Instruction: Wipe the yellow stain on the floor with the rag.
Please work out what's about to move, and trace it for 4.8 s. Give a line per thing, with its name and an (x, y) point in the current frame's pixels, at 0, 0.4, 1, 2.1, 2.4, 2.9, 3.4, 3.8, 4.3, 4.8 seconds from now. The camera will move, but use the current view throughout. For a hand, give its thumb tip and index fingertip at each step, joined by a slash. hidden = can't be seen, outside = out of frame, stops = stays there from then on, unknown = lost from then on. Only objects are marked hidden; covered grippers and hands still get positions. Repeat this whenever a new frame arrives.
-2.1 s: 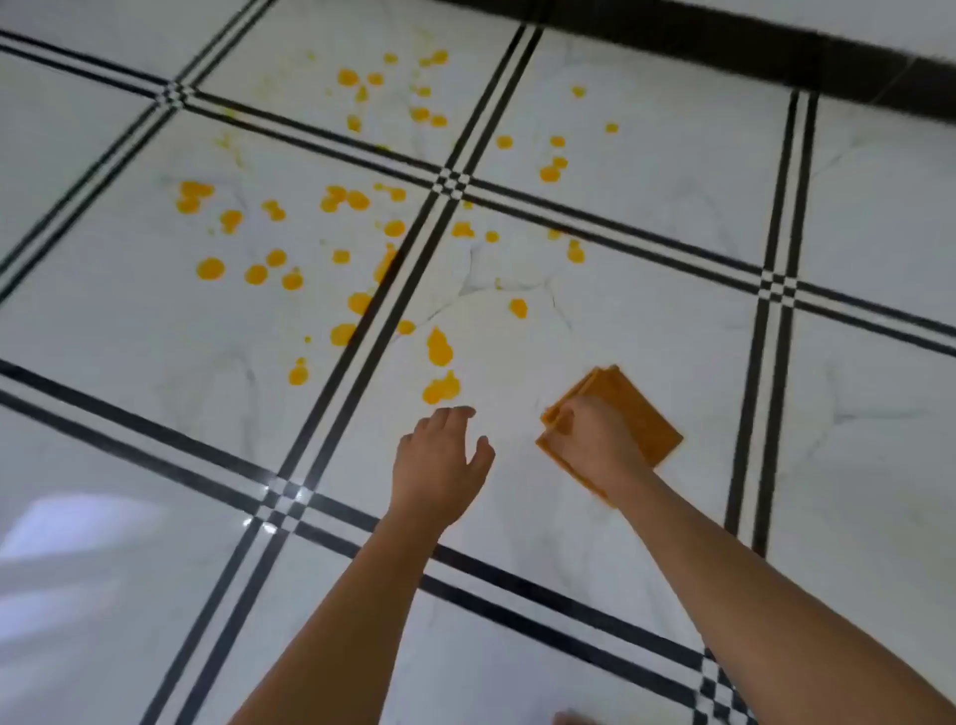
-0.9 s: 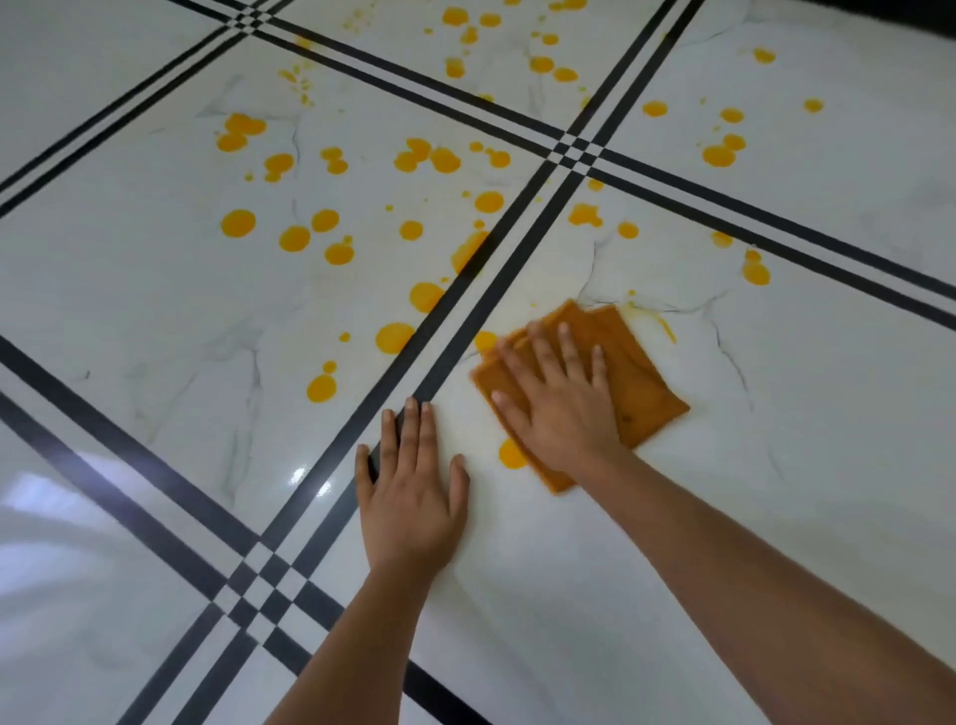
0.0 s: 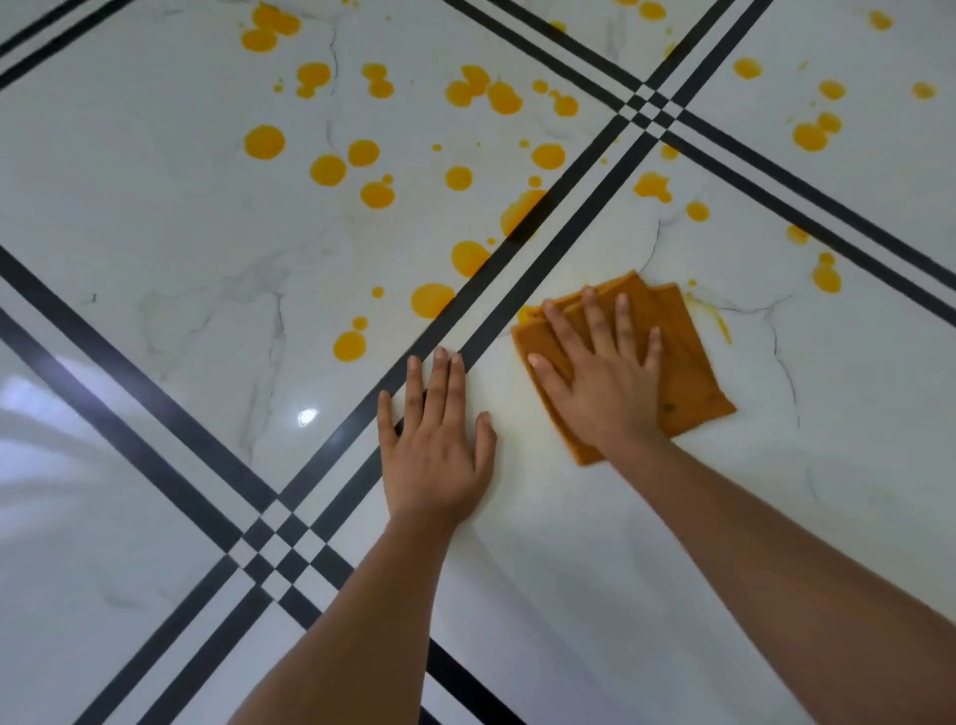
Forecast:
orange folded rag: (620, 366) (576, 355) (547, 298) (386, 280) (394, 292) (523, 371) (637, 281) (761, 296) (820, 255) (825, 254)
left hand: (481, 410)/(449, 350) (482, 414)/(448, 360) (467, 405)/(410, 371) (384, 411)/(304, 406) (401, 420)/(326, 409) (451, 454)/(367, 430) (594, 397)/(527, 363) (651, 354)/(594, 307) (747, 270)/(684, 223) (861, 214)/(789, 188)
right hand: (536, 355)/(554, 301) (498, 383)/(487, 328) (508, 367)/(462, 332) (346, 327)/(310, 277) (346, 332)/(324, 282) (498, 426)/(451, 388) (594, 316)/(569, 269) (717, 324)/(692, 275) (800, 254)/(741, 229) (917, 171)/(827, 160)

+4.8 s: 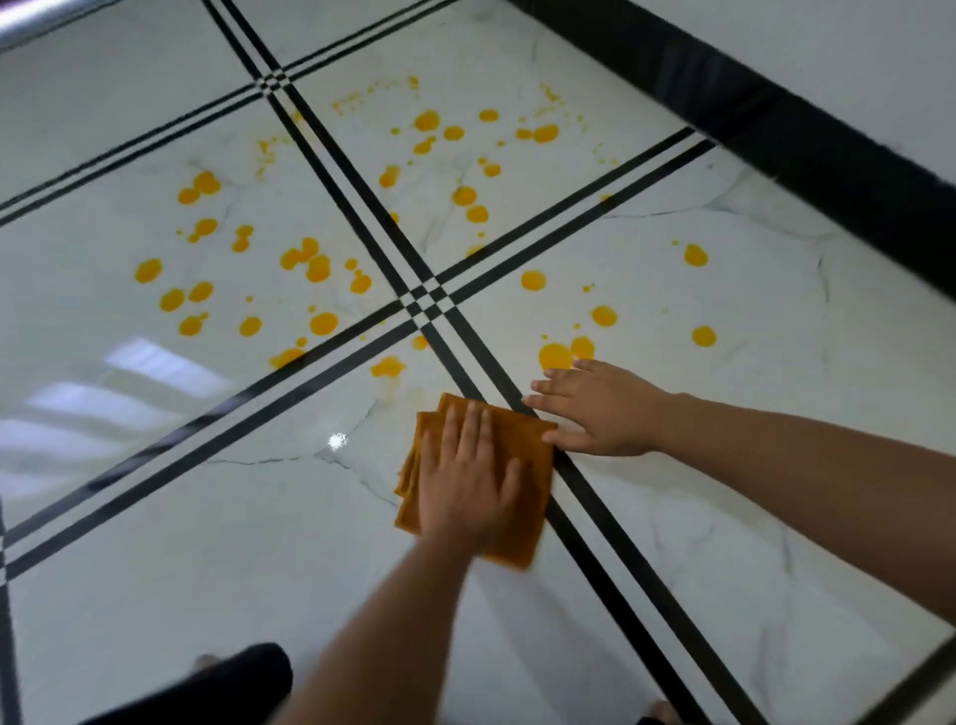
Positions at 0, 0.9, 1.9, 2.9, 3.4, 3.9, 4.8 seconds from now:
orange folded rag: (478, 478) (566, 340) (657, 294) (692, 273) (652, 278) (623, 239) (504, 253)
left hand: (518, 452)/(482, 405) (613, 330)/(582, 285) (708, 295)/(691, 247) (731, 307)/(755, 264) (688, 290)/(690, 243) (549, 236)/(536, 207) (440, 262)/(430, 232)
right hand: (537, 433)/(520, 389) (664, 340)/(670, 318) (774, 310)/(795, 291) (778, 308)/(796, 290) (715, 276)/(735, 286) (636, 182)/(642, 196) (460, 265)/(466, 229)

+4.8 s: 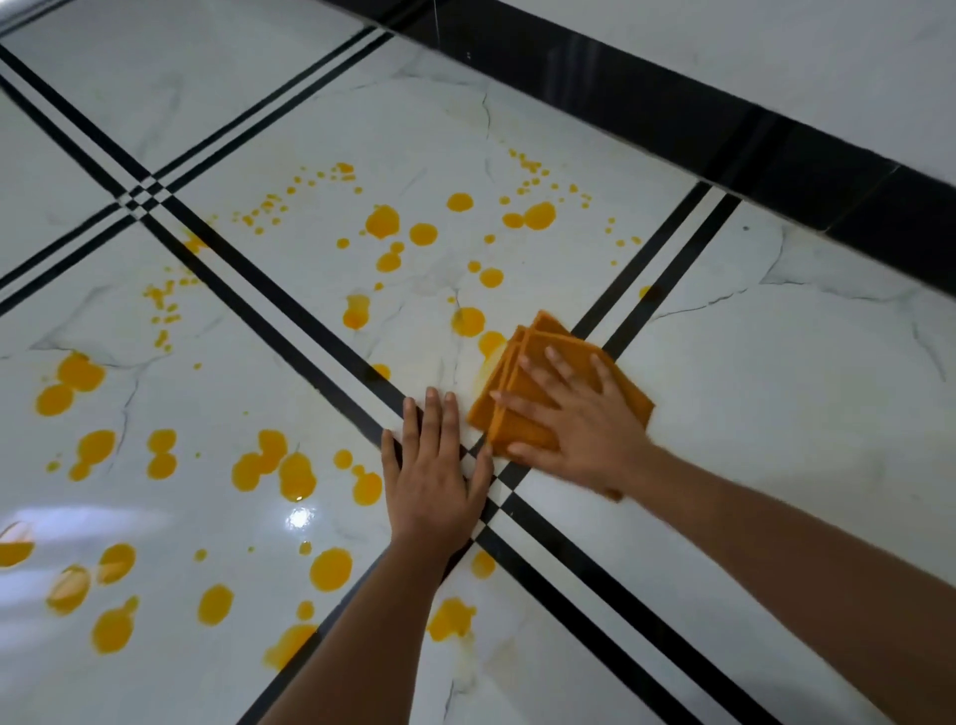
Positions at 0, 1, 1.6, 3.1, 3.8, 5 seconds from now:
orange folded rag: (560, 405) (555, 467) (441, 527) (258, 605) (425, 486) (585, 251)
left hand: (481, 443)/(444, 389) (505, 496)/(454, 438) (499, 498)/(438, 441) (325, 569)/(268, 515) (489, 479)/(465, 408) (645, 237)/(619, 202)
right hand: (508, 437)/(494, 376) (569, 438)/(575, 389) (575, 468)/(561, 416) (409, 529)/(413, 468) (532, 437)/(539, 389) (739, 246)/(737, 215)

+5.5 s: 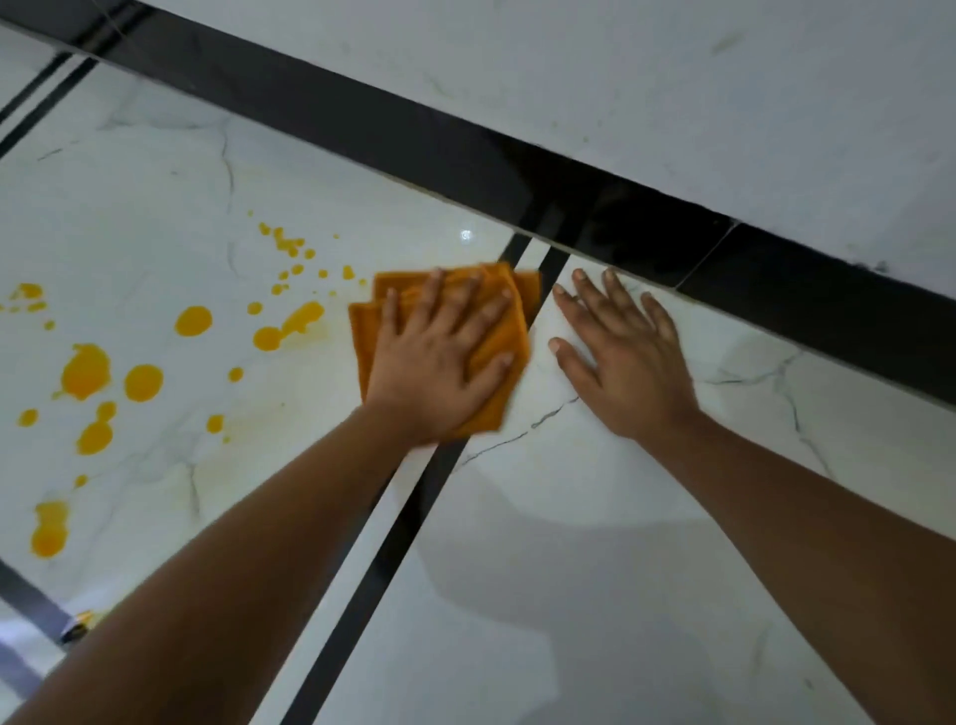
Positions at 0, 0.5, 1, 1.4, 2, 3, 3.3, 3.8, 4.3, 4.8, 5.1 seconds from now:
orange folded rag: (442, 350) (454, 369) (402, 357) (279, 301) (260, 278) (341, 513) (344, 679) hidden hidden hidden hidden
left hand: (506, 345)/(497, 277) (523, 365)/(514, 296) (470, 337)/(445, 273) (338, 264)/(301, 219) (320, 252)/(295, 199) (364, 488)/(332, 417) (341, 660)/(309, 568) unknown
right hand: (559, 339)/(562, 283) (557, 338)/(561, 281) (538, 347)/(536, 281) (387, 288)/(392, 233) (387, 292)/(397, 244) (336, 430)/(371, 391) (365, 609)/(375, 621) unknown

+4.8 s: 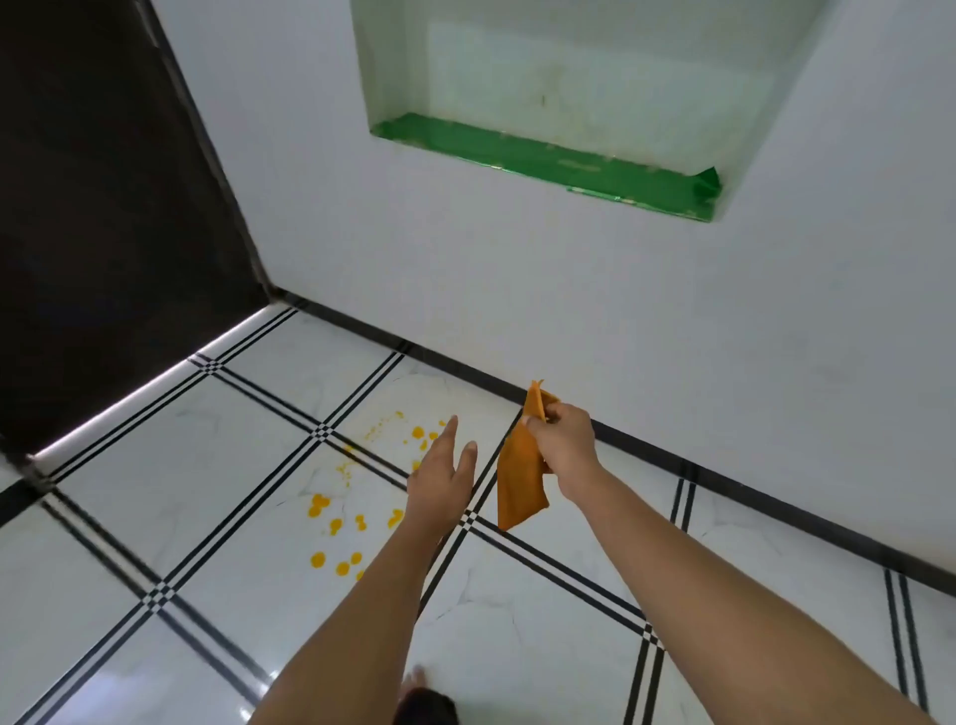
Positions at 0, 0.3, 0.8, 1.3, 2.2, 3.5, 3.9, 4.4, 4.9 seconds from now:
orange folded rag: (523, 463) (362, 506) (94, 498) (134, 352) (229, 301) (340, 457) (342, 454) (350, 459) (348, 471)
left hand: (470, 440)/(453, 412) (313, 485)/(301, 455) (80, 481)/(95, 455) (111, 341)/(124, 331) (231, 287)/(252, 290) (342, 431)/(357, 428) (344, 429)/(359, 425) (340, 440)/(354, 434) (343, 448)/(358, 442)
right hand: (526, 415)/(523, 414) (366, 453)/(362, 457) (122, 443)/(111, 442) (150, 318)/(153, 316) (240, 292)/(251, 298) (344, 442)/(360, 448) (340, 440)/(355, 436) (349, 444)/(365, 443) (336, 463)/(350, 455)

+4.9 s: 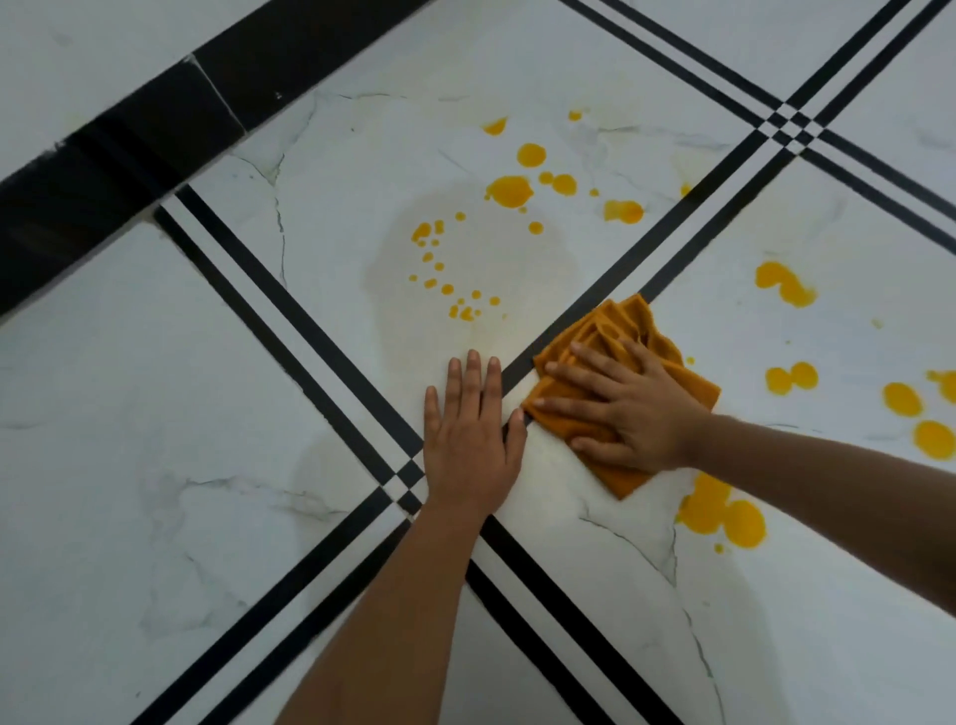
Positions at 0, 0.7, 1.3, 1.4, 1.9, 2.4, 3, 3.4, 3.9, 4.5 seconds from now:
orange folded rag: (620, 393) (744, 413) (800, 519) (828, 458) (871, 497) (875, 499) (952, 464) (935, 439) (719, 443) (724, 419)
left hand: (515, 408)/(489, 364) (587, 438)/(576, 383) (646, 470)/(643, 409) (649, 475)/(645, 414) (630, 464)/(623, 405) (720, 474)/(702, 433) (779, 518)/(756, 454) (751, 481)/(719, 421) (615, 464)/(579, 411) (609, 456)/(586, 396)
right hand: (569, 435)/(537, 391) (679, 420)/(669, 367) (725, 543)/(709, 476) (750, 450)/(756, 394) (785, 470)/(815, 411) (786, 477)/(815, 414) (879, 467)/(858, 404) (890, 409)/(852, 386) (650, 472)/(641, 400) (662, 448)/(644, 386)

